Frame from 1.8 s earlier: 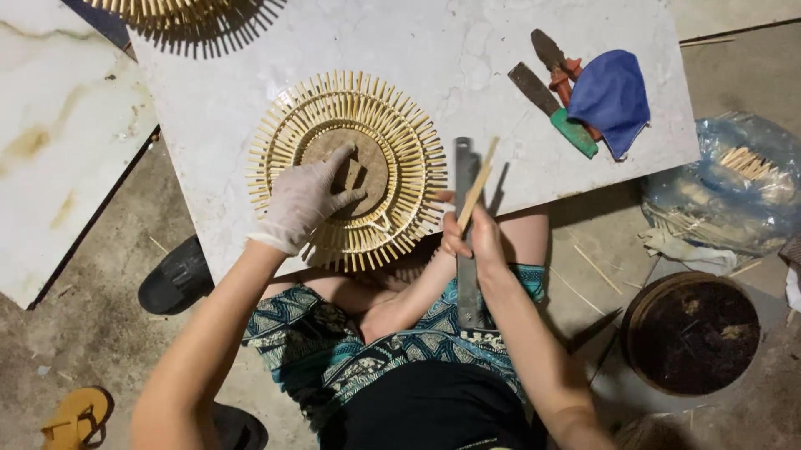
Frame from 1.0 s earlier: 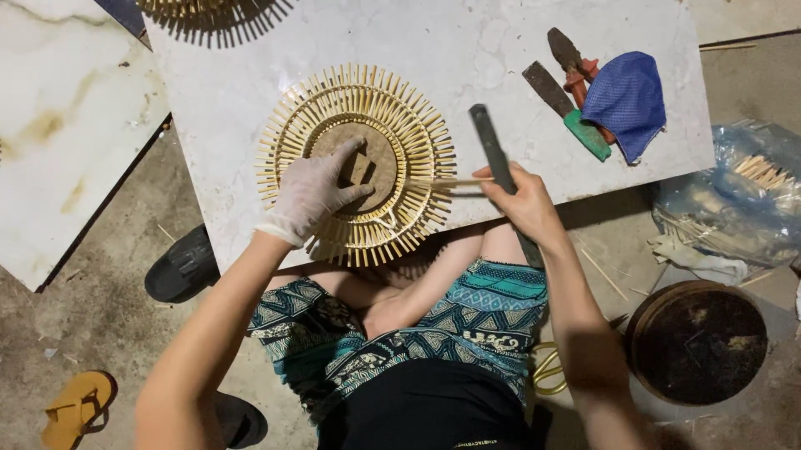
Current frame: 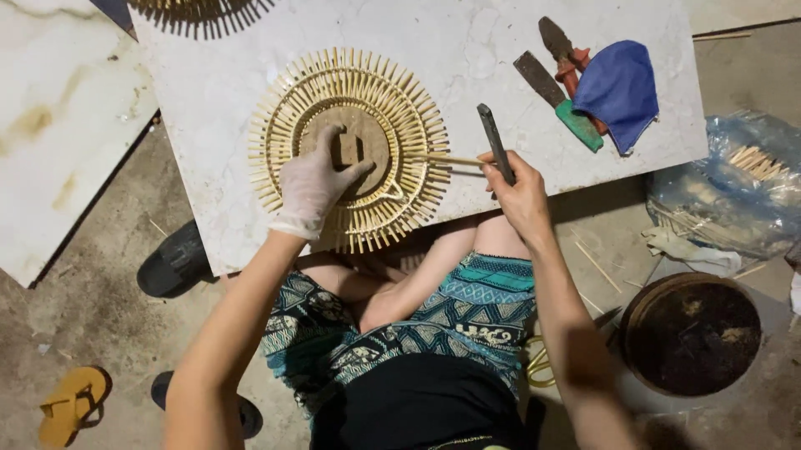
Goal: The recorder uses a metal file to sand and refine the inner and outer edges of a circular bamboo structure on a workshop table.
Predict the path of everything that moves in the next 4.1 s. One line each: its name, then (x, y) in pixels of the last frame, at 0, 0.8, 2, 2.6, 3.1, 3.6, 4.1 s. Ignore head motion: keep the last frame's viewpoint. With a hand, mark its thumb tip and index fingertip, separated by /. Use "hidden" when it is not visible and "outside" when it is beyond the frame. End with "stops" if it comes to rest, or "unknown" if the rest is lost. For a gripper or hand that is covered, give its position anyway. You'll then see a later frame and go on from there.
long flat gray metal file: (506, 171) (511, 182) (494, 188) (493, 187) (496, 178) (524, 179) (500, 181)
flat notched bamboo stick: (461, 160) (460, 169) (457, 169) (445, 230) (467, 215) (468, 169) (459, 173)
left hand: (373, 169)/(337, 130) (369, 161)/(325, 134) (379, 157)/(327, 138) (407, 192)/(379, 126) (406, 194)/(381, 128) (402, 191)/(377, 127) (397, 185)/(373, 123)
right hand: (485, 168)/(481, 161) (490, 178)/(487, 170) (479, 182)/(480, 173) (468, 181)/(486, 194) (474, 180)/(499, 183) (502, 169)/(497, 169) (481, 171)/(476, 171)

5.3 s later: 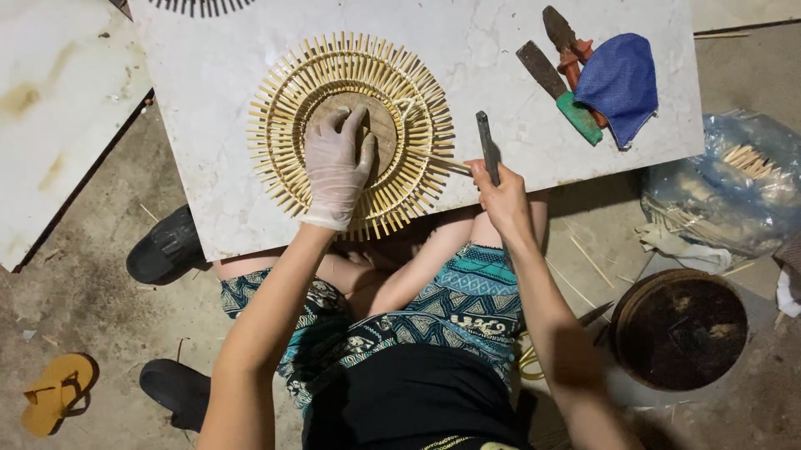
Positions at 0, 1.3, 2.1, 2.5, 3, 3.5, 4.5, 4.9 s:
circular spoked bamboo frame: (350, 136) (358, 134) (364, 137) (367, 139) (364, 133) (363, 135) (369, 141) (370, 144)
round wooden disc with square knob: (352, 138) (359, 136) (361, 140) (364, 141) (361, 135) (362, 136) (368, 142) (367, 145)
long flat gray metal file: (494, 177) (491, 174) (516, 177) (518, 179) (524, 181) (515, 179) (478, 230) (471, 241)
flat notched bamboo stick: (456, 164) (444, 218) (473, 148) (472, 153) (478, 154) (467, 152) (531, 131) (531, 131)
left hand: (369, 138)/(358, 105) (399, 188)/(373, 116) (396, 185)/(369, 114) (389, 156)/(363, 90) (383, 135)/(342, 91) (385, 136)/(342, 94) (409, 170)/(384, 98) (409, 170)/(382, 96)
right hand: (476, 164)/(469, 168) (461, 181)/(479, 190) (501, 145)/(488, 158) (501, 147)/(488, 158) (510, 147)/(495, 155) (500, 145)/(488, 154) (471, 177)/(451, 188) (462, 182)/(442, 193)

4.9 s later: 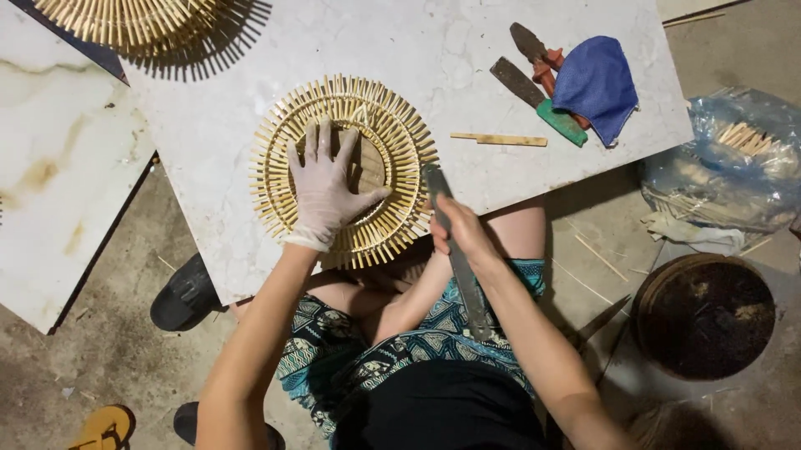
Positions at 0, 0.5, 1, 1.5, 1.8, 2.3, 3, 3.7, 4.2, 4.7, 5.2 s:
circular spoked bamboo frame: (345, 171) (343, 170) (340, 168) (343, 166) (338, 181) (338, 179) (341, 174) (344, 178) (341, 181) (352, 188) (352, 185)
round wooden disc with square knob: (343, 172) (338, 174) (333, 174) (332, 172) (326, 188) (323, 185) (326, 181) (322, 186) (326, 186) (338, 192) (338, 189)
long flat gray metal file: (457, 251) (529, 152) (479, 176) (470, 175) (475, 181) (468, 178) (468, 192) (476, 186) (475, 183) (491, 215) (487, 211)
flat notched bamboo stick: (499, 139) (494, 137) (438, 165) (428, 161) (436, 170) (427, 168) (436, 185) (430, 173) (431, 172) (515, 134) (515, 134)
left hand: (387, 191)/(350, 126) (380, 184)/(348, 127) (369, 182)/(344, 129) (360, 169)/(345, 131) (354, 181)/(321, 148) (352, 191)/(339, 152) (355, 184)/(316, 141) (360, 183)/(316, 146) (357, 187)/(319, 140) (369, 192)/(343, 133) (371, 188)/(342, 135)
right hand: (440, 195)/(424, 208) (511, 148)/(519, 132) (462, 169)/(467, 162) (454, 167)/(457, 159) (460, 169)/(462, 159) (452, 168)/(452, 160) (455, 183)/(456, 174) (459, 178)/(460, 167) (460, 172)/(460, 165) (461, 171)/(463, 147) (448, 167)/(449, 134)

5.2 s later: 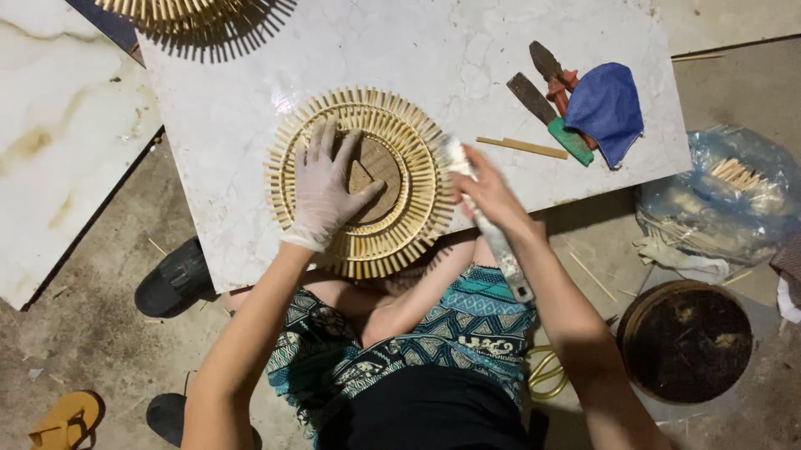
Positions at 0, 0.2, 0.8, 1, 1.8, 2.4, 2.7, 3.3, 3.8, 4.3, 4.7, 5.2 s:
circular spoked bamboo frame: (360, 181) (358, 176) (359, 164) (357, 166) (354, 162) (367, 177) (368, 176) (401, 164) (396, 164) (385, 163) (393, 175) (398, 170)
round wooden disc with square knob: (359, 180) (354, 175) (352, 165) (347, 168) (344, 164) (372, 182) stops
long flat gray metal file: (489, 219) (540, 151) (487, 212) (483, 215) (509, 186) (522, 140) (530, 145) (538, 154) stops
flat notched bamboo stick: (523, 146) (511, 139) (444, 197) (441, 197) (473, 175) (556, 159) (555, 151) (551, 134) stops
left hand: (379, 186)/(356, 131) (376, 179)/(334, 129) (381, 168)/(342, 123) (377, 163)/(334, 124) (380, 157)/(325, 122) (393, 215)/(382, 208) (319, 205)/(323, 192) (275, 168)/(299, 155) (297, 166)/(309, 157) (377, 212)/(334, 128) (386, 231)/(358, 145) (382, 226)/(357, 141)
right hand: (456, 173)/(459, 142) (520, 141)/(531, 129) (472, 202)/(475, 196) (469, 205)/(473, 198) (496, 175)/(502, 175) (492, 118)/(514, 101) (488, 116)/(508, 97) (497, 133)/(488, 137) (474, 133)/(471, 140) (443, 182)/(447, 114) (445, 211)/(440, 132) (441, 209)/(435, 133)

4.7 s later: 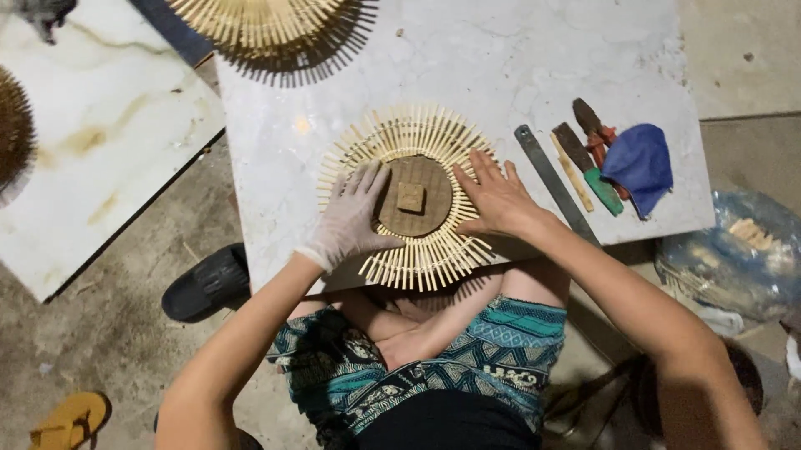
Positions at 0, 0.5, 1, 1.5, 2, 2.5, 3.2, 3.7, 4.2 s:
circular spoked bamboo frame: (413, 198) (417, 193) (413, 201) (400, 202) (387, 203) (382, 209) (377, 202) (384, 191) (386, 196)
round wooden disc with square knob: (412, 196) (412, 196) (412, 196) (401, 206) (386, 198) (389, 207) (383, 206) (395, 195) (394, 200)
long flat gray metal file: (558, 189) (558, 189) (558, 189) (558, 189) (558, 189) (558, 189) (554, 190) (562, 179) (485, 209)
left hand: (402, 250)/(384, 166) (397, 245)/(383, 162) (404, 251)/(372, 169) (415, 244)/(384, 165) (387, 238)/(375, 154) (410, 238)/(382, 155) (400, 254)/(392, 165) (407, 244)/(401, 158) (422, 233)/(371, 170)
right hand: (458, 236)/(460, 163) (453, 234)/(453, 163) (442, 247)/(452, 171) (444, 215)/(436, 157) (440, 247)/(440, 205) (428, 234)/(423, 176) (548, 196)/(566, 185) (561, 184)/(563, 182) (461, 214)/(469, 213)

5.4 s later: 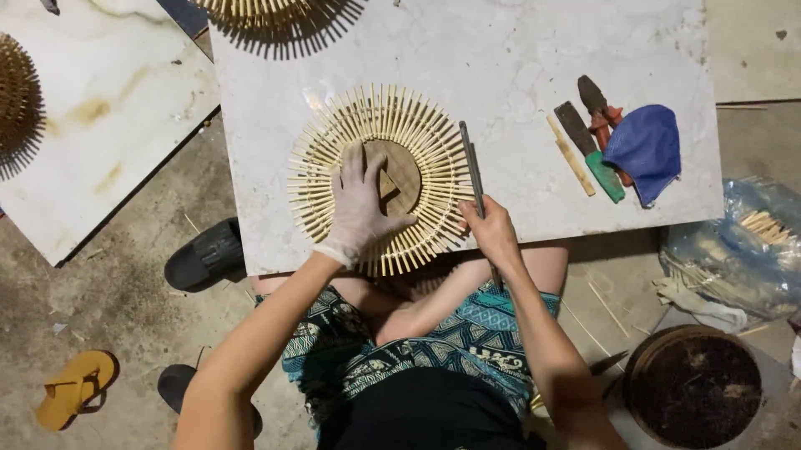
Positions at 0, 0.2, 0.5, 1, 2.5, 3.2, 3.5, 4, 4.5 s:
circular spoked bamboo frame: (380, 180) (380, 176) (363, 183) (366, 201) (368, 197) (370, 196) (373, 195) (378, 194) (383, 192)
round wooden disc with square knob: (380, 180) (380, 176) (362, 183) (368, 199) (367, 197) (369, 195) (371, 196) (376, 194) (378, 193)
long flat gray metal file: (481, 205) (478, 199) (486, 241) (495, 240) (479, 238) (495, 237) (487, 252) (502, 246) (505, 238)
left hand: (412, 220)/(375, 148) (409, 216)/(376, 148) (387, 232)/(364, 148) (394, 243)/(394, 152) (402, 242)/(382, 147) (384, 202)/(354, 172) (384, 201)/(359, 169) (388, 206)/(371, 169) (386, 207)/(379, 169)
right hand: (463, 201)/(464, 204) (461, 198)/(462, 201) (468, 236)/(466, 232) (494, 247)/(494, 218) (488, 230)/(488, 206) (497, 228)/(498, 205) (482, 239)/(482, 217) (491, 237)/(489, 213) (496, 232)/(498, 205)

